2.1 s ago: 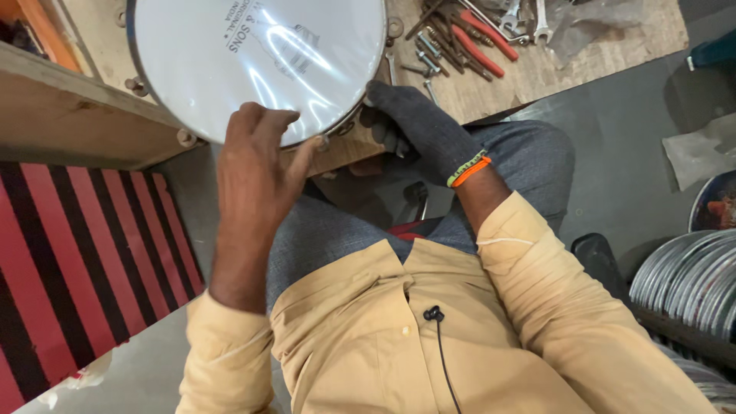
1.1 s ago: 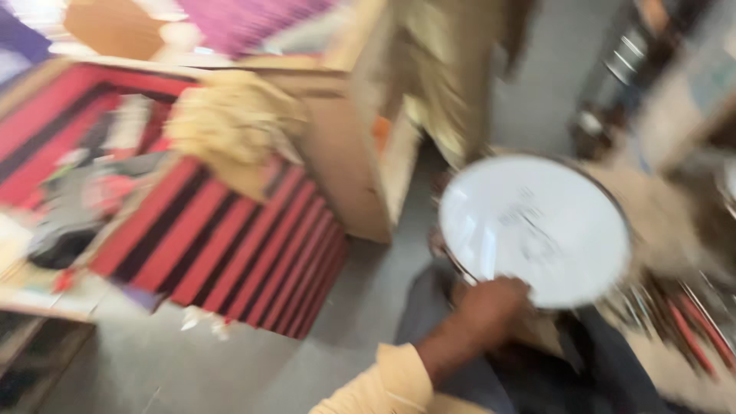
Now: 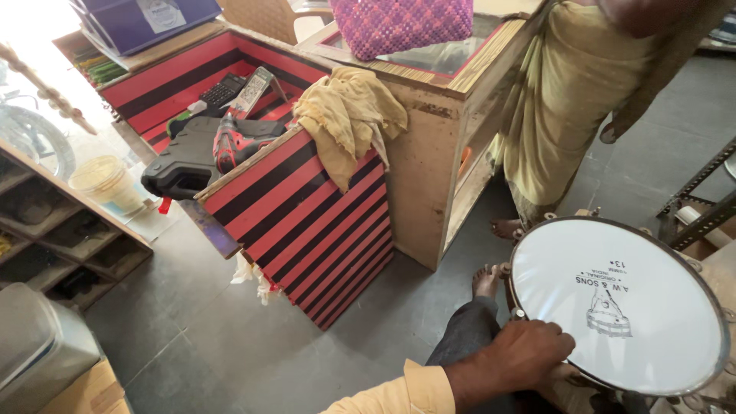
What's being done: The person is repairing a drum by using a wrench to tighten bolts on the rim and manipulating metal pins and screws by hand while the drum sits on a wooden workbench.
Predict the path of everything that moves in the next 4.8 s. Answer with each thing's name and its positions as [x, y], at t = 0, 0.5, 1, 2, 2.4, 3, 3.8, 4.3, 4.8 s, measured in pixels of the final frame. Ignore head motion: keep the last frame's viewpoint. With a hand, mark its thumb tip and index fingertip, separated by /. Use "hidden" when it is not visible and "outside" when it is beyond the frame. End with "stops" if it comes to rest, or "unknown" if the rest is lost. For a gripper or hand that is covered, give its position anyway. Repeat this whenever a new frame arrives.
drum with white printed head: [616, 305] [610, 306] [605, 302] [585, 268] [585, 266] [579, 261] [575, 261] [574, 266] [577, 268]
silver hex bolt: [519, 314] [519, 314] [519, 314] [519, 314] [519, 314] [536, 278] stops
left hand: [570, 370]/[557, 353] [563, 371]/[557, 361] [558, 362]/[555, 355] [540, 336]/[532, 319] [538, 329]/[526, 318] [498, 276]/[495, 268] [497, 278]/[496, 268] [493, 272]/[496, 260] [498, 278]/[485, 271]
right hand: [511, 277]/[499, 254] [510, 277]/[494, 265] [516, 277]/[497, 272] [587, 353]/[561, 366] [588, 355]/[561, 365] [586, 350]/[560, 360] [579, 347]/[555, 361] stops

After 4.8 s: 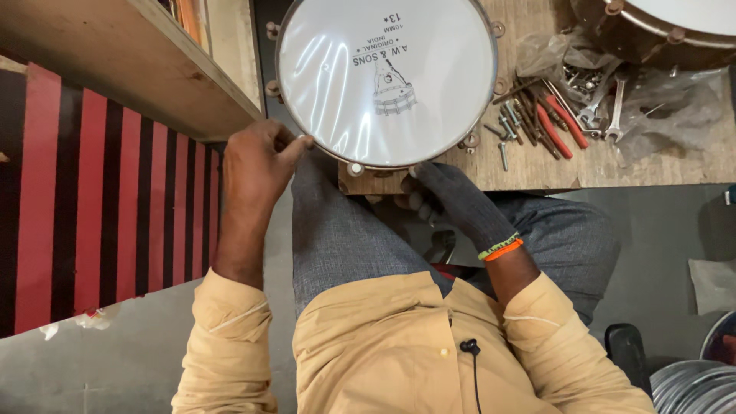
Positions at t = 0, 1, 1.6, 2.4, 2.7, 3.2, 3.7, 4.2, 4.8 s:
drum with white printed head: [385, 71] [387, 71] [387, 103] [388, 103] [381, 103] [382, 99] [383, 96] [392, 96] [399, 91]
silver hex bolt: [307, 140] [308, 133] [312, 115] [305, 116] [300, 116] [295, 114] [295, 117] [294, 109] [302, 98]
silver hex bolt: [355, 169] [355, 169] [355, 169] [355, 169] [355, 169] [355, 169] [355, 169] [355, 169] [341, 142]
left hand: [307, 140]/[290, 141] [305, 126]/[287, 128] [309, 104]/[308, 96] [295, 109]/[295, 100] [299, 108]/[282, 113] [291, 104]/[276, 111] [291, 108]/[280, 112] [287, 104]/[279, 105] [341, 143]/[325, 143]
right hand: [420, 163]/[408, 190] [419, 158]/[406, 187] [432, 110]/[420, 148] [422, 127]/[414, 164] [414, 134]/[408, 170] [409, 141]/[404, 175] [408, 145]/[400, 179] [396, 159]/[394, 189] [406, 154]/[388, 179]

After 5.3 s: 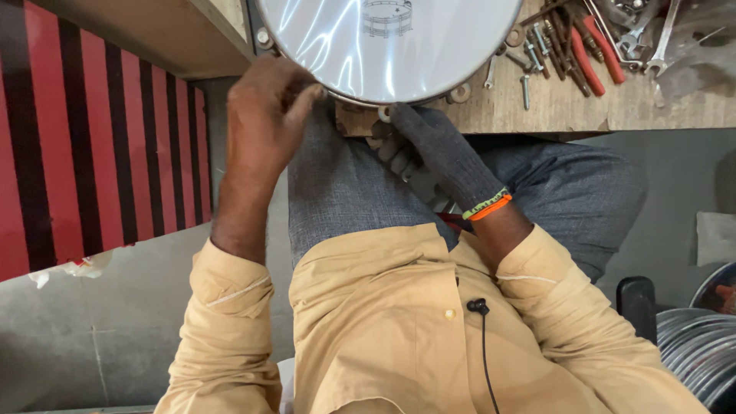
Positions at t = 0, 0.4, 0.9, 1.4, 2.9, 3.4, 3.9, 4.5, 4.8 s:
drum with white printed head: [386, 25] [388, 23] [386, 22] [373, 13] [373, 13] [373, 13] [358, 39] stops
silver hex bolt: [319, 90] [323, 88] [318, 86] [314, 85] [268, 57] stops
silver hex bolt: [526, 91] [526, 91] [526, 91] [526, 91] [565, 65] [400, 90] [371, 102] [362, 101] [363, 99]
left hand: [319, 89]/[310, 88] [316, 89]/[306, 86] [316, 87]/[302, 84] [314, 85]/[300, 78] [338, 129]/[342, 113] [394, 128]/[402, 122] [389, 115]/[396, 115] stops
right hand: [395, 104]/[377, 135] [396, 105]/[378, 134] [406, 98]/[376, 134] [412, 111]/[387, 135] [554, 88]/[554, 56] [419, 93]/[423, 78] [399, 106]/[391, 91] [398, 98]/[382, 91] [391, 98]/[382, 89]

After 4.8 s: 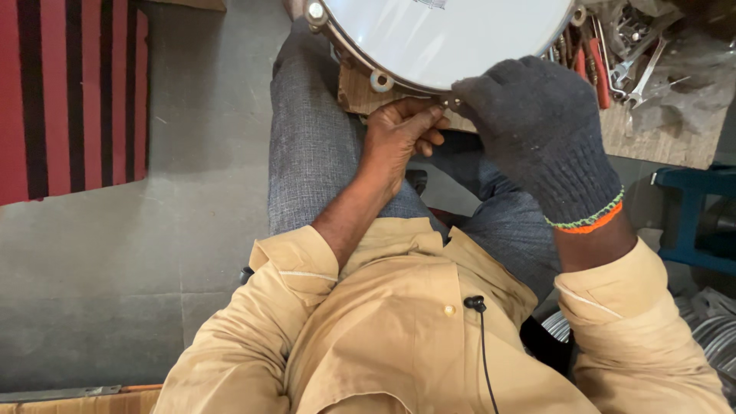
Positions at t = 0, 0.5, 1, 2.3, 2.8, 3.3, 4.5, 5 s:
right hand: [469, 102]/[464, 91] [484, 116]/[468, 95] [479, 113]/[470, 94] [477, 100]/[473, 89] [482, 112]/[463, 92] [483, 112]/[463, 92] [474, 100]/[478, 92] [460, 109]/[455, 94]

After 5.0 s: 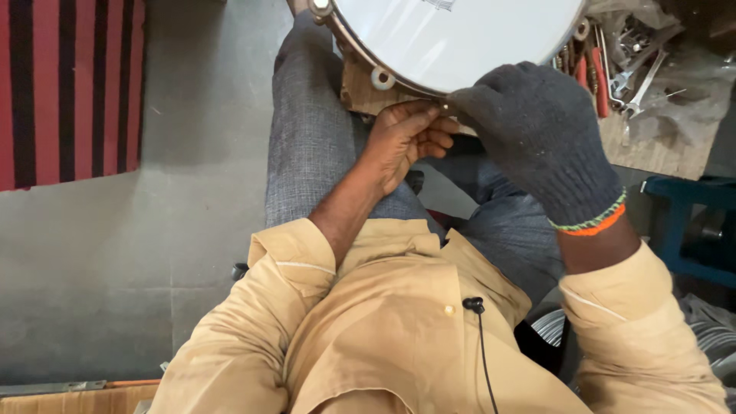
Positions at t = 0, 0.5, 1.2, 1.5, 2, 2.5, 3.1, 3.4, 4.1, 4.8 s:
drum with white printed head: [451, 23] [483, 28] outside outside outside outside outside outside outside outside
silver hex bolt: [447, 106] [487, 114] [495, 114] [478, 118] [476, 117] [482, 113] [490, 108] [505, 114] [500, 123] [514, 109]
left hand: [433, 109]/[446, 112] [476, 135]/[457, 123] [497, 122]/[480, 111] [486, 125]/[459, 120] [485, 127]/[461, 124] [506, 117]/[502, 115] [500, 110]/[477, 116] [514, 114]/[496, 119] [496, 136]/[507, 115] [494, 136]/[521, 106]
right hand: [465, 114]/[462, 98] [532, 160]/[528, 145] [503, 159]/[488, 158] [519, 150]/[514, 143] [544, 120]/[545, 112] [491, 152]/[492, 132] [487, 151]/[500, 125] [492, 150]/[506, 125] [686, 92]/[685, 88] [653, 77]/[660, 84]

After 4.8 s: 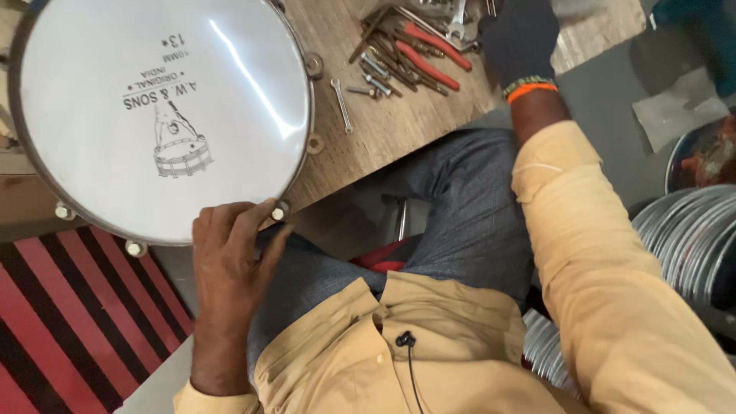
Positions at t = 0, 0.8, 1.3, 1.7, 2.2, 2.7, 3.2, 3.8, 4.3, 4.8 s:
drum with white printed head: [163, 101] [166, 93] [162, 107] [168, 139] [169, 145] [174, 153] [183, 158] stops
large silver open-ended wrench: [492, 12] [475, 69] [460, 122] [339, 231] [318, 214] [317, 207] [318, 232] [322, 241] [328, 232] [317, 245]
left hand: [286, 231]/[269, 209] [266, 215]/[259, 207] [258, 214]/[250, 209] [262, 222]/[254, 208] [261, 220]/[253, 212] [265, 220]/[252, 209] [267, 223]/[259, 213] [279, 233]/[265, 214] stops
right hand: [487, 15]/[502, 12] [513, 0]/outside [453, 93]/[436, 95] [323, 222]/[318, 217] [303, 214]/[304, 214] [305, 205]/[309, 207] [307, 228]/[303, 225] [309, 235]/[312, 242] [316, 228]/[317, 235] [300, 236]/[301, 245]

